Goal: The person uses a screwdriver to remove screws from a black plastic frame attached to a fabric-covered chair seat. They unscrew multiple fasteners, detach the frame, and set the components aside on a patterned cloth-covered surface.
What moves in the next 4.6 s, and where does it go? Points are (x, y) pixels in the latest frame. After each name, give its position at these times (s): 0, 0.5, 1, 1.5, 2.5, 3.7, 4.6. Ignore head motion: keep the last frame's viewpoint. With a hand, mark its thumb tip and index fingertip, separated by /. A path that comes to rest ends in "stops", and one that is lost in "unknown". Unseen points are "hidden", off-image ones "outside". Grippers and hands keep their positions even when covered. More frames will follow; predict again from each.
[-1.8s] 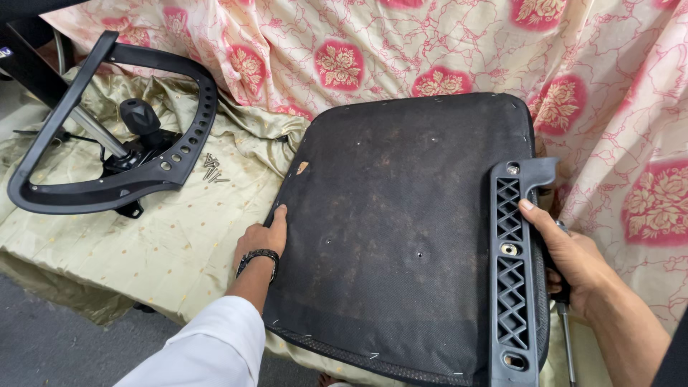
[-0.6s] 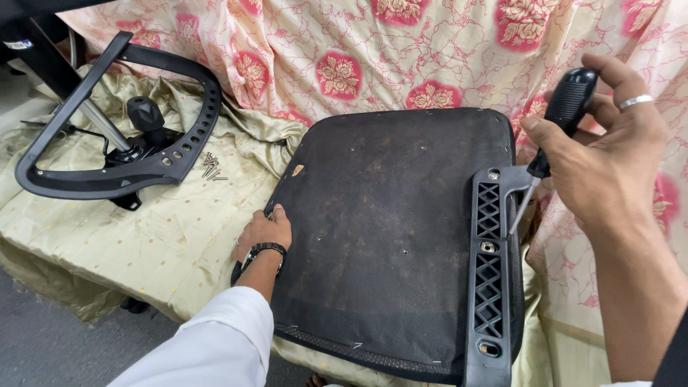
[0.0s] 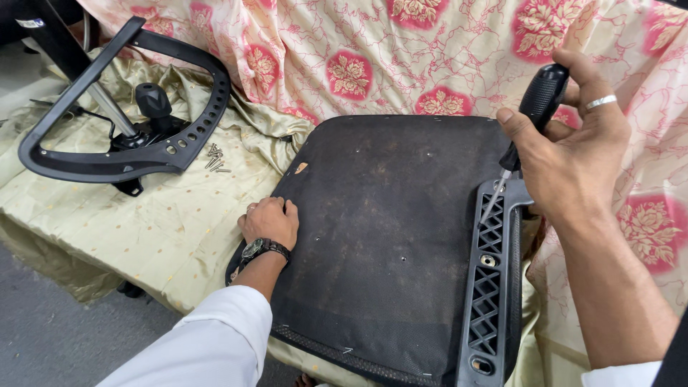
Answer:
black chair seat with attached plastic armrest: (382, 242) (368, 238) (366, 240) (365, 238) stops
black-handled screwdriver: (513, 157) (525, 143) (525, 134) (503, 127) (503, 118) (494, 123) (504, 119)
left hand: (288, 204)/(283, 209) (451, 222)/(437, 183) (484, 225)/(453, 191) (485, 220)/(456, 191) (504, 248)/(459, 192) (497, 251)/(483, 206) (496, 250)/(479, 207)
right hand: (507, 112)/(556, 51) (528, 106)/(581, 48) (525, 103)/(577, 49) (494, 105)/(536, 53) (495, 78)/(522, 45) (489, 85)/(504, 48) (513, 79)/(520, 49)

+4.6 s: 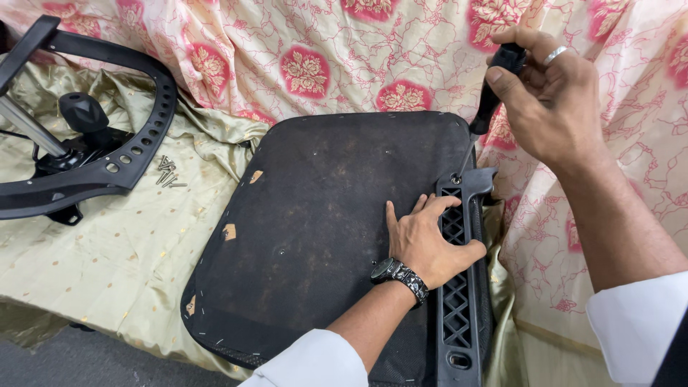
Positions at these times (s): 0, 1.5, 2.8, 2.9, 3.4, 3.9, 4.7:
black chair seat with attached plastic armrest: (342, 239) (342, 238) (354, 244) (354, 245) (352, 252) (353, 239) (353, 233)
black-handled screwdriver: (484, 115) (495, 119) (495, 122) (497, 126) (492, 136) (582, 188) (550, 271)
left hand: (478, 249)/(458, 204) (479, 248)/(457, 206) (493, 285)/(453, 219) (488, 291)/(448, 224) (466, 287)/(436, 225) (258, 232)/(226, 221) (244, 198)/(226, 227)
right hand: (492, 73)/(498, 39) (507, 64)/(526, 39) (498, 76)/(510, 47) (499, 73)/(516, 46) (494, 89)/(508, 50) (576, 90)/(603, 84) (497, 194)/(506, 226)

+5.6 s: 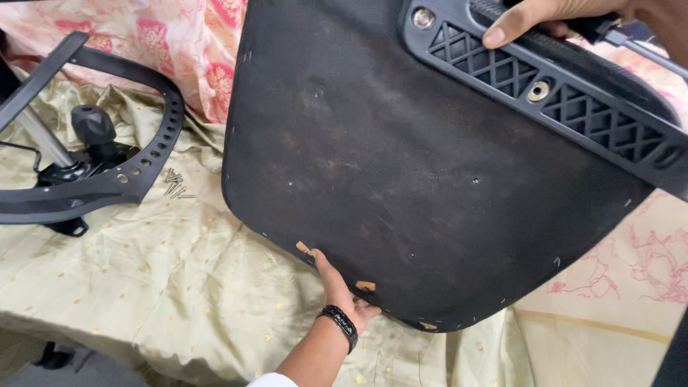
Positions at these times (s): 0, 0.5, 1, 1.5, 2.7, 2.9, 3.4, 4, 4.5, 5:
black chair seat with attached plastic armrest: (414, 151) (412, 144) (415, 150) (432, 156) (452, 169) (448, 170) stops
black-handled screwdriver: (602, 31) (581, 14) (589, 34) (568, 140) (416, 208) (414, 176) (399, 155) (423, 156) (443, 128) (454, 100)
left hand: (311, 250)/(349, 270) (336, 251)/(365, 271) (341, 252)/(381, 297) (427, 225)/(439, 276) (415, 194)/(431, 212) (412, 176)/(418, 186) (403, 162)/(405, 171) (433, 176)/(429, 158) (454, 148)/(436, 134) (459, 126)/(444, 137)
right hand: (493, 53)/(528, 50) (480, 69)/(488, 27) (471, 56)/(498, 26) (577, 39)/(548, 50) (486, 63)/outside (478, 91)/(514, 14) (465, 99)/(508, 21) (463, 95)/(506, 10) (463, 98)/(505, 10) (466, 99)/(506, 11)

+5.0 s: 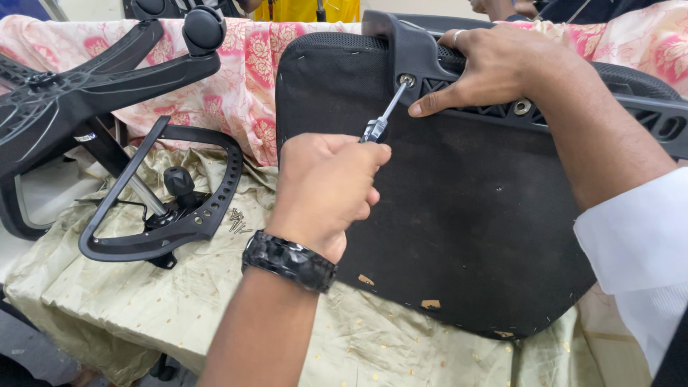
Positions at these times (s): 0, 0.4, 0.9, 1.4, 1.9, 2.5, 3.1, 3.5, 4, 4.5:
black-handled screwdriver: (374, 131) (369, 144) (365, 138) (361, 151) (372, 147) (375, 144) (376, 143) (378, 139) (376, 139) (375, 130)
left hand: (380, 151)/(374, 159) (363, 144)/(368, 156) (366, 155)/(354, 147) (359, 160)/(354, 165) (361, 143)/(368, 152) (364, 140)/(369, 148) (365, 140)/(370, 148) (375, 137)/(370, 151) (379, 153)/(363, 138) (378, 141)/(369, 134)
right hand: (426, 120)/(459, 38) (430, 131)/(454, 39) (425, 131)/(452, 46) (420, 132)/(449, 39) (424, 127)/(452, 50) (427, 125)/(457, 60) (421, 107)/(451, 40) (422, 114)/(448, 46) (420, 114)/(446, 39) unknown

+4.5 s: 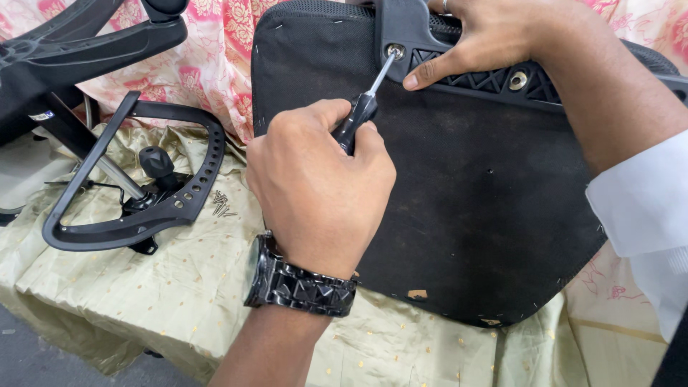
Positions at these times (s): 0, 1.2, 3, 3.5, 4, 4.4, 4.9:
black chair seat with attached plastic armrest: hidden (427, 170) (433, 174) (421, 188) (412, 191) (412, 200) (411, 203)
black-handled screwdriver: (360, 112) (357, 108) (372, 115) (327, 171) (304, 195) (276, 215) (261, 219)
left hand: (363, 125)/(353, 116) (344, 111)/(350, 119) (379, 130)/(367, 125) (330, 200)/(309, 162) (297, 204)/(286, 178) (267, 252)/(264, 220) (258, 245)/(242, 213)

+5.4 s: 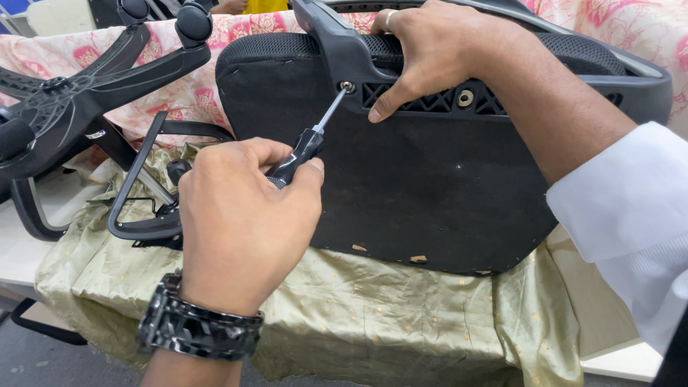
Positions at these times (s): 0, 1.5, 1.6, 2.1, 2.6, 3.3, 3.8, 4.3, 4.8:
black-handled screwdriver: (306, 144) (305, 161) (308, 160) (306, 148) (302, 149) (299, 146) (301, 148) (310, 162) (311, 155)
left hand: (311, 171)/(297, 175) (299, 170)/(308, 178) (303, 176)/(308, 186) (303, 181)/(287, 172) (275, 130)/(288, 141) (305, 159)/(284, 151) (296, 149)/(304, 158) (296, 164)/(311, 177) (290, 151)/(304, 171)
right hand: (386, 119)/(389, 21) (383, 128)/(393, 25) (383, 127)/(393, 26) (384, 123)/(389, 27) (383, 119)/(389, 27) (374, 136)/(405, 53) (382, 121)/(396, 61) (385, 122)/(396, 56) (383, 123)/(399, 67)

